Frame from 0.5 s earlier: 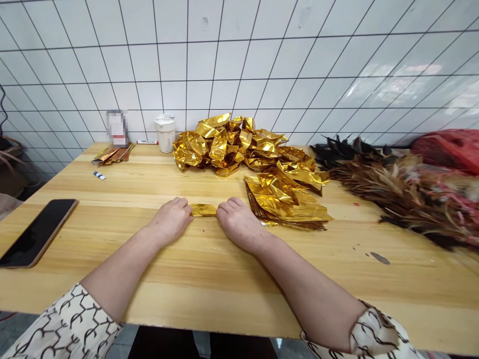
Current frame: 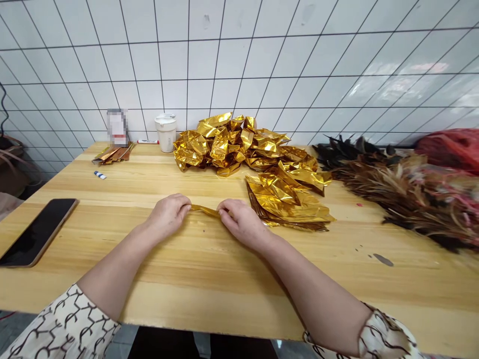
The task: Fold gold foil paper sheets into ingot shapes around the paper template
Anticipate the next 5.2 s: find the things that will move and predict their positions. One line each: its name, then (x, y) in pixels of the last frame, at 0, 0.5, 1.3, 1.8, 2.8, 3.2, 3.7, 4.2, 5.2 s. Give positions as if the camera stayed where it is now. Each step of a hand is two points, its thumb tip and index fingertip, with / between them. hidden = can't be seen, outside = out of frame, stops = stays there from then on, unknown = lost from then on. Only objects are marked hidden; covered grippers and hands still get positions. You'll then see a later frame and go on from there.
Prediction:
left hand: (186, 205)/(190, 211) (184, 205)/(190, 207) (207, 228)/(203, 204) (203, 228)/(199, 204) (190, 215)/(191, 216) (199, 216)/(207, 217) (197, 216)/(210, 215) (191, 215)/(195, 218) (183, 211)/(185, 216)
right hand: (219, 209)/(216, 216) (216, 206)/(214, 212) (203, 205)/(198, 203) (206, 213)/(199, 211) (220, 210)/(211, 211) (215, 212)/(207, 210) (209, 215)/(198, 207) (215, 210)/(209, 209) (226, 207)/(221, 211)

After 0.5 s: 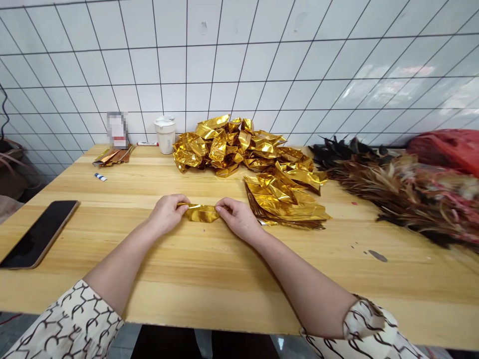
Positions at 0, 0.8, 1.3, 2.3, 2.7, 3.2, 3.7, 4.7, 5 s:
left hand: (184, 206)/(190, 207) (207, 228)/(203, 205) (203, 228)/(199, 205) (190, 215)/(191, 216) (199, 217)/(206, 218) (196, 217)/(210, 215) (191, 215)/(195, 218) (182, 212)/(185, 217) (188, 213)/(191, 210)
right hand: (216, 207)/(213, 213) (203, 206)/(197, 204) (206, 214)/(199, 212) (219, 211)/(211, 212) (215, 212)/(207, 211) (208, 215)/(198, 208) (214, 210)/(209, 210) (225, 207)/(221, 211) (222, 208)/(218, 210)

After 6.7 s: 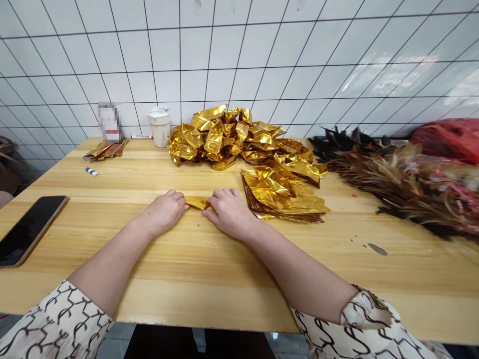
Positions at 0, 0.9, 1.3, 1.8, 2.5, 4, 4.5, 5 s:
left hand: (187, 205)/(184, 208) (176, 198)/(181, 201) (173, 196)/(178, 195) (194, 211)/(196, 197) (207, 229)/(198, 194) (210, 228)/(199, 191) (208, 227)/(195, 192) (205, 225)/(191, 192)
right hand: (202, 210)/(207, 206) (207, 196)/(208, 200) (208, 197)/(212, 202) (207, 198)/(212, 202) (186, 215)/(189, 192) stops

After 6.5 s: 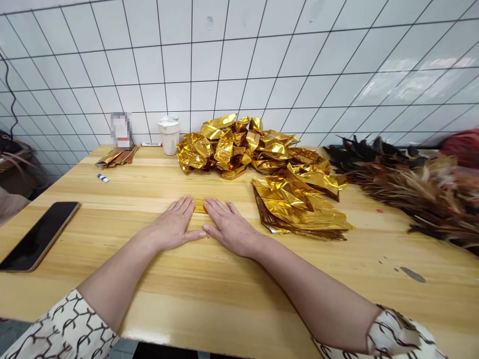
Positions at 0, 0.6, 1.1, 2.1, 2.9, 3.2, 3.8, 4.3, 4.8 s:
left hand: (205, 233)/(195, 203) (185, 210)/(191, 206) (184, 206)/(189, 208) (182, 202)/(184, 207) (183, 203)/(184, 211) (183, 203)/(185, 211) (186, 206)/(190, 212) stops
right hand: (200, 225)/(201, 203) (215, 215)/(206, 207) (217, 212)/(208, 208) (219, 205)/(214, 212) (218, 208)/(212, 211) stops

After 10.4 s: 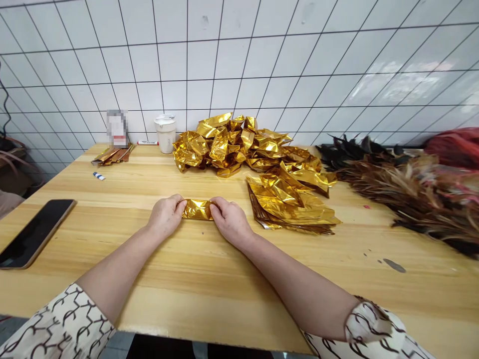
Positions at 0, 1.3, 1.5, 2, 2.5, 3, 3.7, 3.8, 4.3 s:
folded gold foil paper ingot: (198, 208) (197, 206) (196, 205) (195, 204) (199, 189) (202, 184) (271, 112) (275, 118) hidden
left hand: (183, 201)/(185, 209) (181, 199)/(182, 207) (179, 198)/(181, 205) (180, 195)/(181, 203) (181, 190)/(181, 195) (181, 191)/(183, 197) (182, 193)/(183, 198) stops
right hand: (210, 203)/(205, 203) (210, 202)/(206, 200) (213, 202)/(208, 198) (212, 207)/(208, 210) (215, 200)/(210, 202) (219, 196)/(214, 196) (262, 142)/(267, 129) (267, 142)/(277, 127) (265, 192)/(269, 200)

